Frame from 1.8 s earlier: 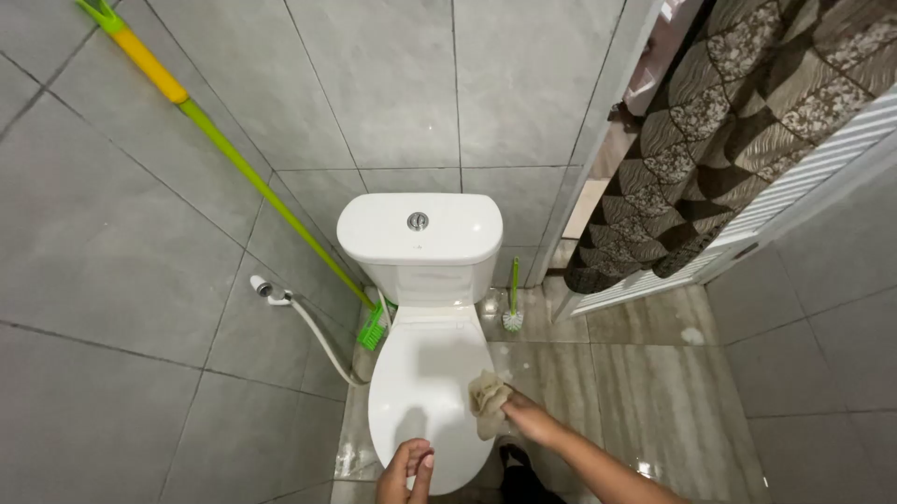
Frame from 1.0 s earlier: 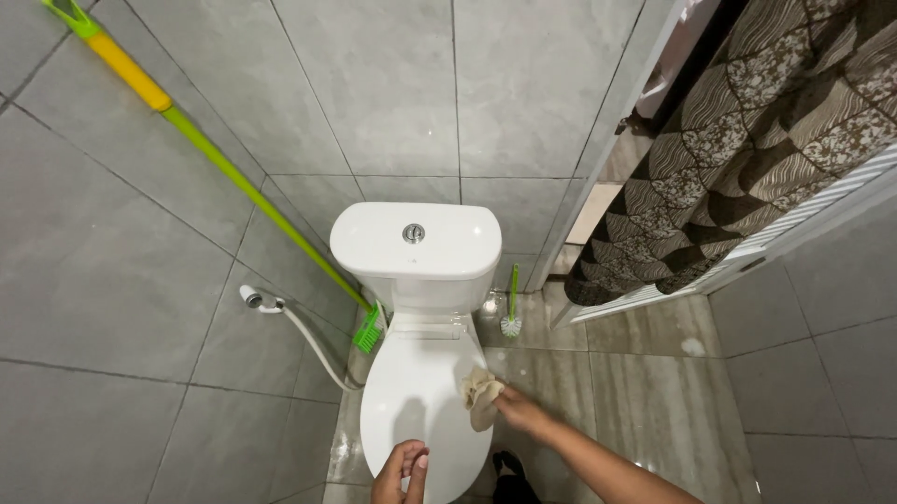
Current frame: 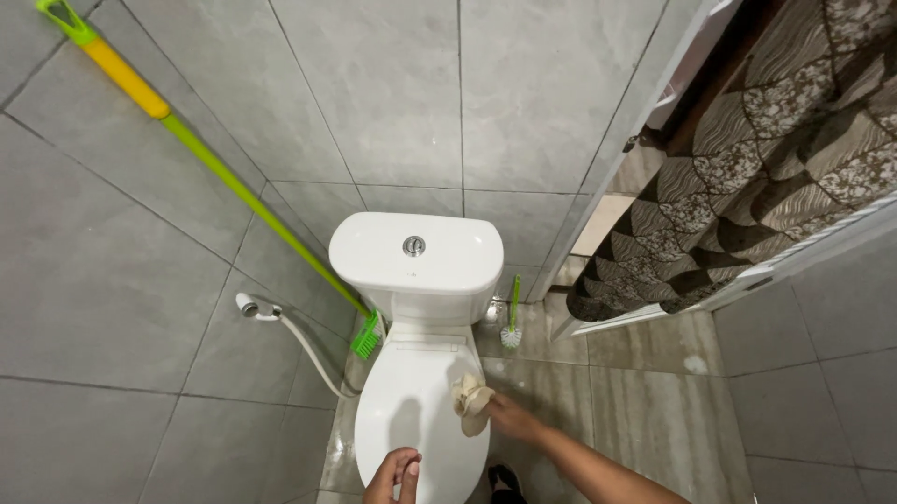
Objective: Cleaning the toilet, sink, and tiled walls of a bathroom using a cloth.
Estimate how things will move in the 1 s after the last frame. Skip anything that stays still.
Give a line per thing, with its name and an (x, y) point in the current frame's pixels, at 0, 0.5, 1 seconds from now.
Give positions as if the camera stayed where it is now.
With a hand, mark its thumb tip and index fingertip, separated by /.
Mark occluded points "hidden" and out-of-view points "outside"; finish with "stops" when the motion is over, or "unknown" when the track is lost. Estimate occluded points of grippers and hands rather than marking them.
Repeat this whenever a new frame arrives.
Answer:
beige cleaning cloth: (471, 402) (456, 403) (458, 295)
left hand: (414, 460)/(413, 453) (415, 467)/(414, 463) (416, 439)/(415, 435)
right hand: (480, 400)/(465, 395) (462, 411)/(450, 394) (466, 311)/(453, 289)

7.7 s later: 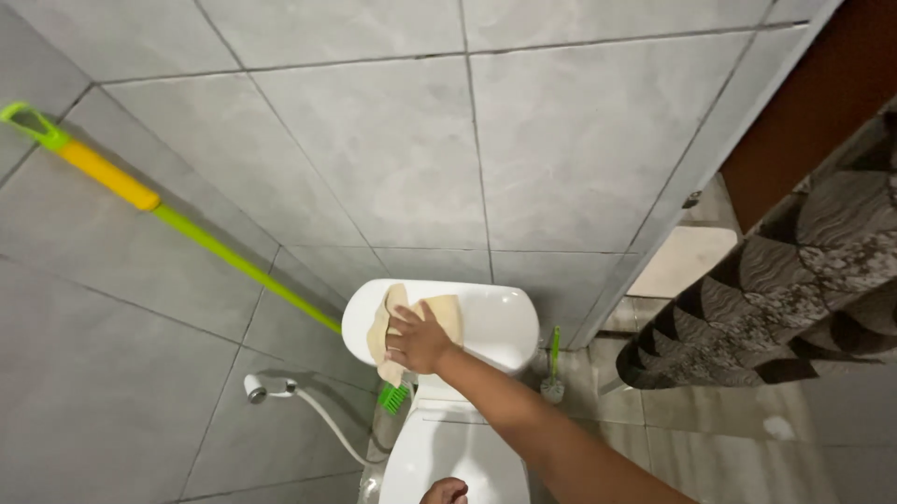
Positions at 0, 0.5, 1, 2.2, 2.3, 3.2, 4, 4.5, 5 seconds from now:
beige cleaning cloth: (409, 325) (486, 332) (520, 398) (506, 483) (505, 479) (488, 383) (437, 395) outside (540, 403)
right hand: (388, 358)/(390, 345) (470, 366)/(463, 345) (519, 410)/(515, 408) (510, 495)/(508, 483) (515, 490)/(512, 476) (489, 406)/(489, 385) (442, 421)/(439, 399) outside (538, 443)/(544, 417)

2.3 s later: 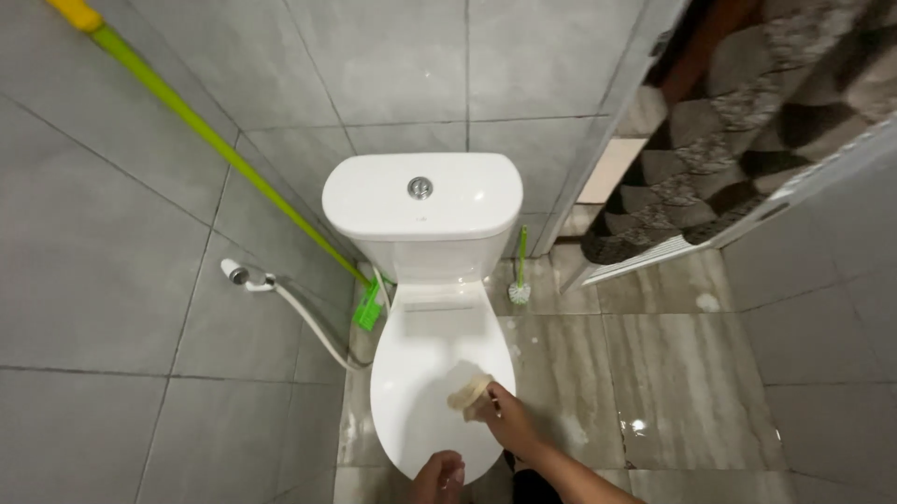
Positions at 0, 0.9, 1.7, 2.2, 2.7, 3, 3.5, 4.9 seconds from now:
beige cleaning cloth: (471, 395) (441, 314) (388, 333) (472, 470) (493, 327) (517, 368) (507, 331) (493, 325)
left hand: (458, 464)/(457, 460) (455, 488)/(458, 485) outside outside/(445, 503) (471, 503)/(472, 498) (480, 502)/(478, 493) (482, 497)/(483, 490) outside
right hand: (481, 403)/(477, 392) (444, 336)/(442, 316) (396, 358)/(391, 338) (493, 463)/(476, 464) (494, 364)/(498, 340) (510, 399)/(521, 376) (507, 358)/(515, 340) (486, 346)/(490, 328)

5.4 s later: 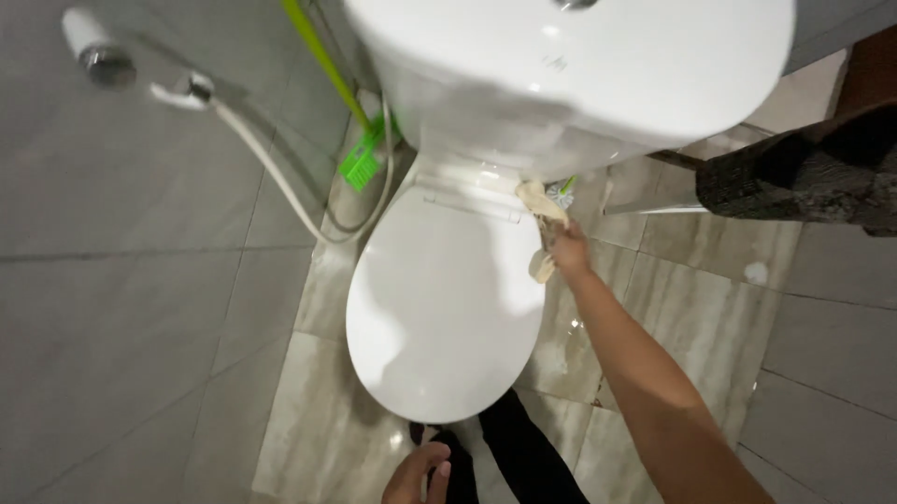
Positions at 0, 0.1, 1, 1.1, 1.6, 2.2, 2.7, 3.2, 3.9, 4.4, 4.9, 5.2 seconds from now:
beige cleaning cloth: (544, 220) (571, 218) (629, 230) (711, 222) (651, 44) outside outside outside outside (560, 162) (523, 48) (517, 22)
left hand: (437, 454)/(435, 447) (443, 456)/(441, 441) (469, 450)/(467, 446) (467, 451)/(467, 444) (461, 450)/(459, 449) outside outside outside outside (426, 134)/(417, 126) (514, 77)/outside (515, 44)/outside
right hand: (563, 221)/(562, 216) (586, 208)/(580, 204) (674, 212)/(644, 197) (758, 213)/(723, 193) (607, 66)/(625, 19) outside outside outside outside (710, 131)/(723, 99) (557, 65)/outside (551, 29)/outside

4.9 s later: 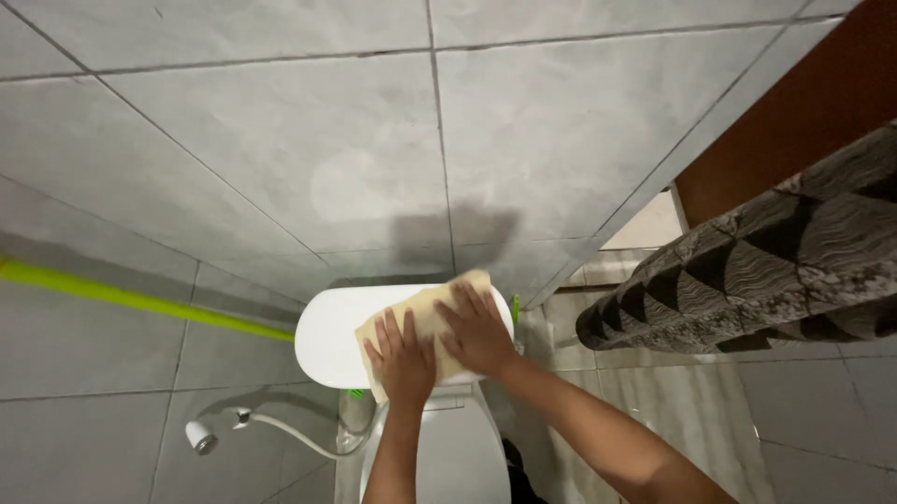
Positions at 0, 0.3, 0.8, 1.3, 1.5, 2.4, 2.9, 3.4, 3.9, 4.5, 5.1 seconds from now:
beige cleaning cloth: (428, 330) (423, 319) (439, 332) (391, 323) (383, 308) (425, 344) (410, 356) (492, 404) (439, 454) (394, 494) (413, 429)
left hand: (429, 339)/(406, 310) (426, 324)/(403, 297) (442, 344)/(419, 314) (385, 330)/(358, 309) (386, 307)/(356, 290) (429, 355)/(392, 334) (390, 370)/(355, 361) (477, 435)/(469, 417) outside outside outside
right hand: (443, 336)/(439, 301) (437, 320)/(434, 286) (456, 352)/(455, 317) (400, 343)/(397, 305) (396, 321)/(386, 291) (437, 367)/(425, 339) (426, 382)/(402, 363) (510, 419)/(495, 406) (433, 476)/(428, 436) outside/(399, 482) (412, 451)/(398, 417)

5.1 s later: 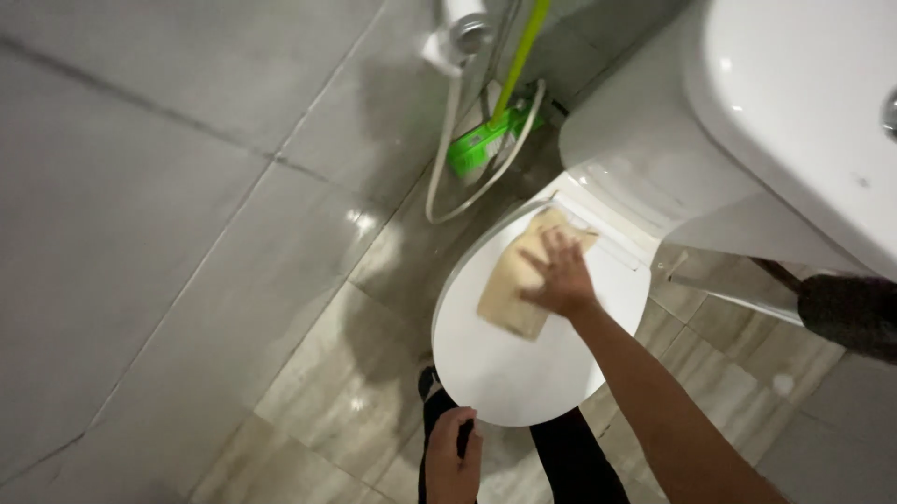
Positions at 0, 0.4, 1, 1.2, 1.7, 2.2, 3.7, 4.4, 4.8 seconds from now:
beige cleaning cloth: (530, 274) (593, 361) (659, 276) (760, 267) (860, 77) (575, 62) (758, 103) (835, 214) (687, 330)
left hand: (474, 427)/(470, 410) (516, 406)/(512, 398) (572, 359)/(568, 352) (628, 304)/(620, 293) (632, 226)/(626, 211) (509, 242)/(509, 233) (557, 328)/(549, 317) (623, 366)/(617, 347) (605, 380)/(598, 357)
right hand: (514, 296)/(516, 251) (560, 362)/(606, 337) (680, 273)/(683, 265) (795, 288)/(783, 272) (770, 140)/(782, 57) (546, 93)/(546, 56) (752, 154)/(735, 100) (842, 230)/(866, 200) (717, 329)/(712, 309)

